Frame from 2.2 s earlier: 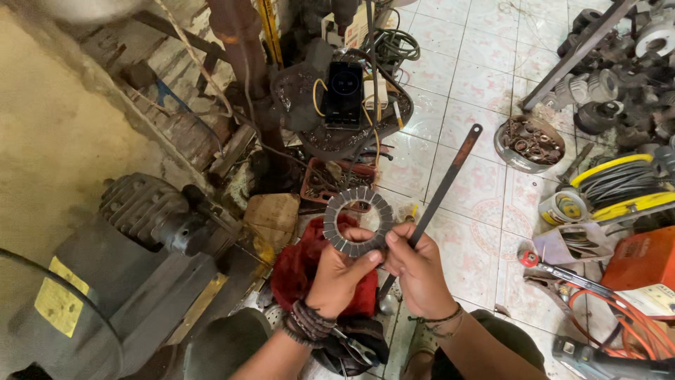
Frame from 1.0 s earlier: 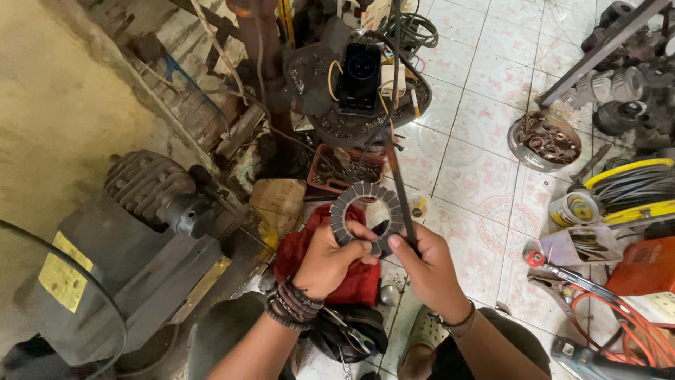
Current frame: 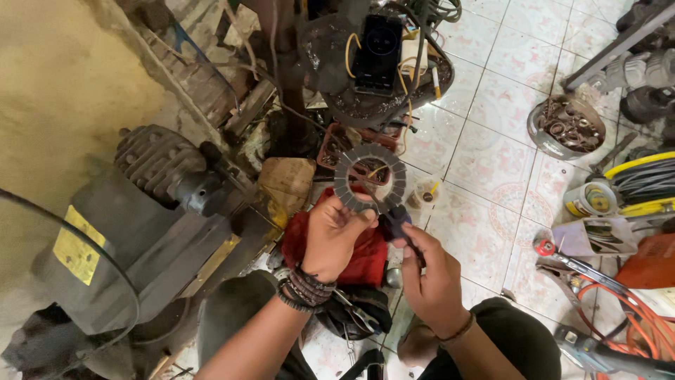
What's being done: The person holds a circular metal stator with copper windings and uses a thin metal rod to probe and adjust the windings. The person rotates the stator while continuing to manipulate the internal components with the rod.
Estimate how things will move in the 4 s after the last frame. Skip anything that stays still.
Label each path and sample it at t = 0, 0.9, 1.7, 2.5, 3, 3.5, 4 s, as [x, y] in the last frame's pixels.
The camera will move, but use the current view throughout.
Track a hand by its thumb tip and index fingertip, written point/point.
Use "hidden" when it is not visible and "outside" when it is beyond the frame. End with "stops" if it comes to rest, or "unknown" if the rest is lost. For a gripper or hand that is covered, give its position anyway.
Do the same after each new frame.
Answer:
grey segmented metal ring (stator): [370, 179] [372, 179] [356, 169] stops
thin dark metal blade (rod): [382, 209] [378, 215] [367, 207] [372, 211] stops
right hand: [408, 251]/[406, 227] [407, 253]/[394, 226] stops

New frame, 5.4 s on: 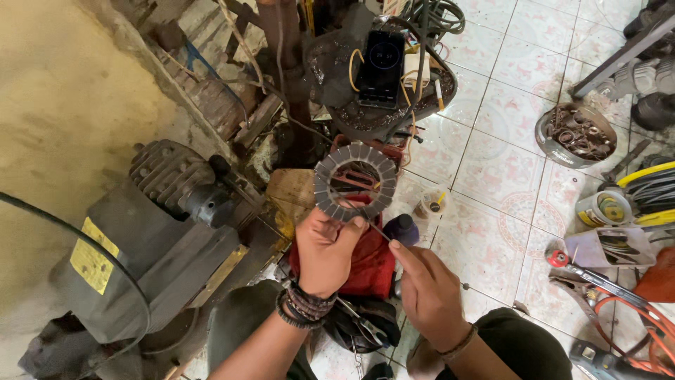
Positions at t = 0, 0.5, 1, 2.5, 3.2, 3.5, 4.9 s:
grey segmented metal ring (stator): [355, 183] [367, 187] [357, 181] [359, 181] [368, 188] stops
left hand: [361, 216]/[362, 214] [371, 220]/[372, 215] [362, 215]/[364, 214] [364, 214]/[366, 214] [371, 220]/[370, 219] [374, 222]/[376, 216] [374, 220]/[376, 216]

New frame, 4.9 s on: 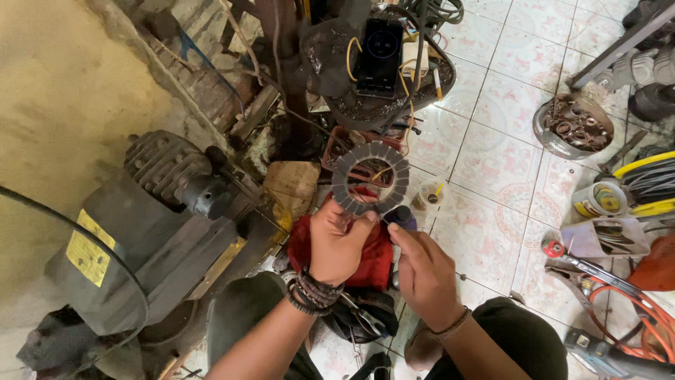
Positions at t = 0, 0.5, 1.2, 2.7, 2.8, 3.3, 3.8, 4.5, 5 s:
grey segmented metal ring (stator): [370, 179] [358, 172] [363, 179] [361, 179] [357, 178] [347, 180] [357, 195] [336, 176] [343, 193]
thin dark metal blade (rod): [379, 215] [373, 212] [377, 218] [375, 217] [371, 217] [361, 220] [377, 237] [354, 216] [355, 226]
left hand: [373, 211]/[375, 207] [365, 209]/[366, 202] [369, 213]/[370, 207] [366, 212]/[365, 216] [362, 212]/[361, 208] [351, 212]/[349, 210] [360, 228]/[362, 221] [343, 211]/[340, 200] [348, 224]/[348, 216]
right hand: [408, 249]/[393, 227] [409, 251]/[394, 230] [408, 253]/[394, 232] [407, 252]/[392, 231] [404, 253]/[389, 232] [394, 254]/[380, 234] [412, 267]/[399, 252] [386, 245]/[370, 225] [387, 256]/[368, 233]

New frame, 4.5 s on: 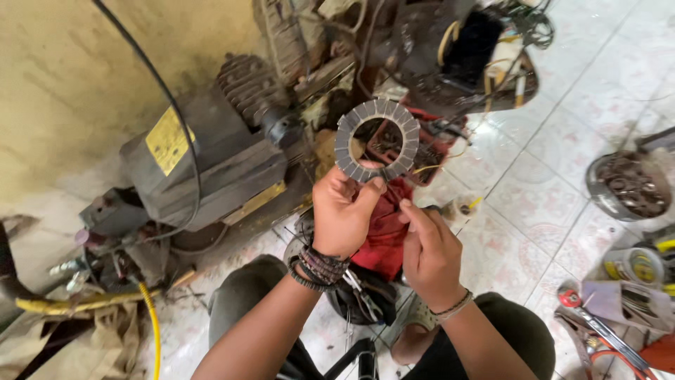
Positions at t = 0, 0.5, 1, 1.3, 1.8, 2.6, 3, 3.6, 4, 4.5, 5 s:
grey segmented metal ring (stator): [377, 142] [379, 163] [369, 160] [392, 159] [376, 158] [365, 153] [364, 155] [362, 150] [371, 153] [363, 151] [379, 179]
thin dark metal blade (rod): [388, 188] [385, 199] [385, 204] [399, 198] [386, 199] [376, 194] [374, 194] [375, 194] [382, 196] [379, 194] [391, 217]
left hand: [377, 181]/[376, 169] [378, 196]/[380, 188] [373, 196]/[370, 187] [393, 190]/[393, 180] [379, 190]/[378, 188] [371, 188]/[369, 178] [369, 191]/[368, 183] [367, 187]/[365, 178] [373, 190]/[371, 179] [367, 188]/[367, 178] [379, 215]/[381, 204]
right hand: [416, 223]/[403, 199] [413, 234]/[398, 208] [420, 242]/[405, 218] [429, 234]/[415, 207] [422, 232]/[406, 213] [420, 232]/[400, 211] [418, 231]/[399, 209] [416, 231]/[398, 208] [414, 228]/[399, 207] [417, 231]/[400, 211] [428, 253]/[410, 231]

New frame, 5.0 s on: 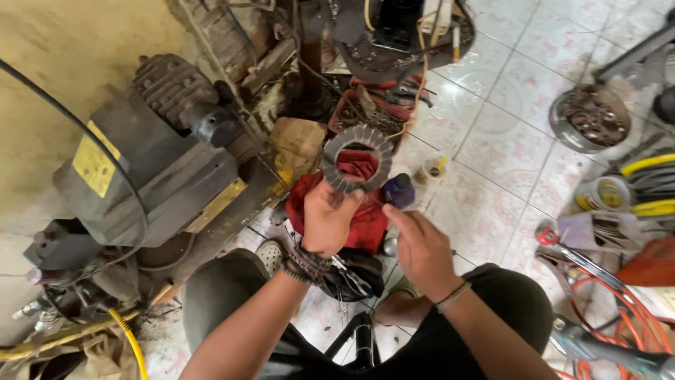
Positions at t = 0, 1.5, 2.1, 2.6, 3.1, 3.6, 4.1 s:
grey segmented metal ring (stator): [356, 160] [354, 182] [353, 183] [341, 176] [346, 179] [351, 183] [346, 181]
thin dark metal blade (rod): [369, 195] [364, 214] [364, 215] [356, 208] [359, 213] stops
left hand: [358, 194]/[359, 183] [360, 209]/[359, 203] [357, 210]/[357, 202] [347, 205]/[345, 197] [352, 208]/[351, 198] stops
right hand: [404, 227]/[386, 207] [393, 241]/[376, 220] stops

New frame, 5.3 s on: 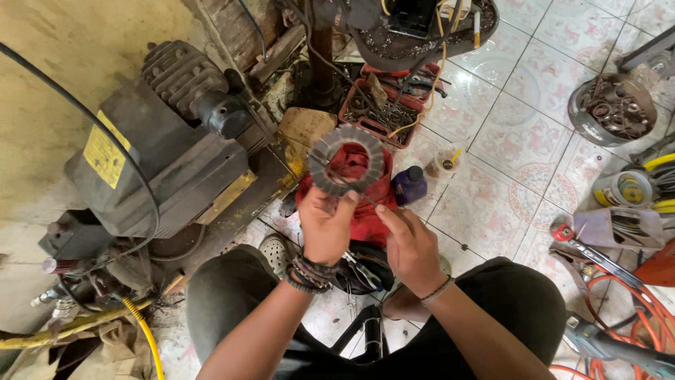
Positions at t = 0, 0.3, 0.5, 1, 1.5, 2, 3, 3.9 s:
grey segmented metal ring (stator): [346, 161] [355, 165] [350, 162] [347, 160] [337, 155] [334, 154] [337, 157] [347, 161]

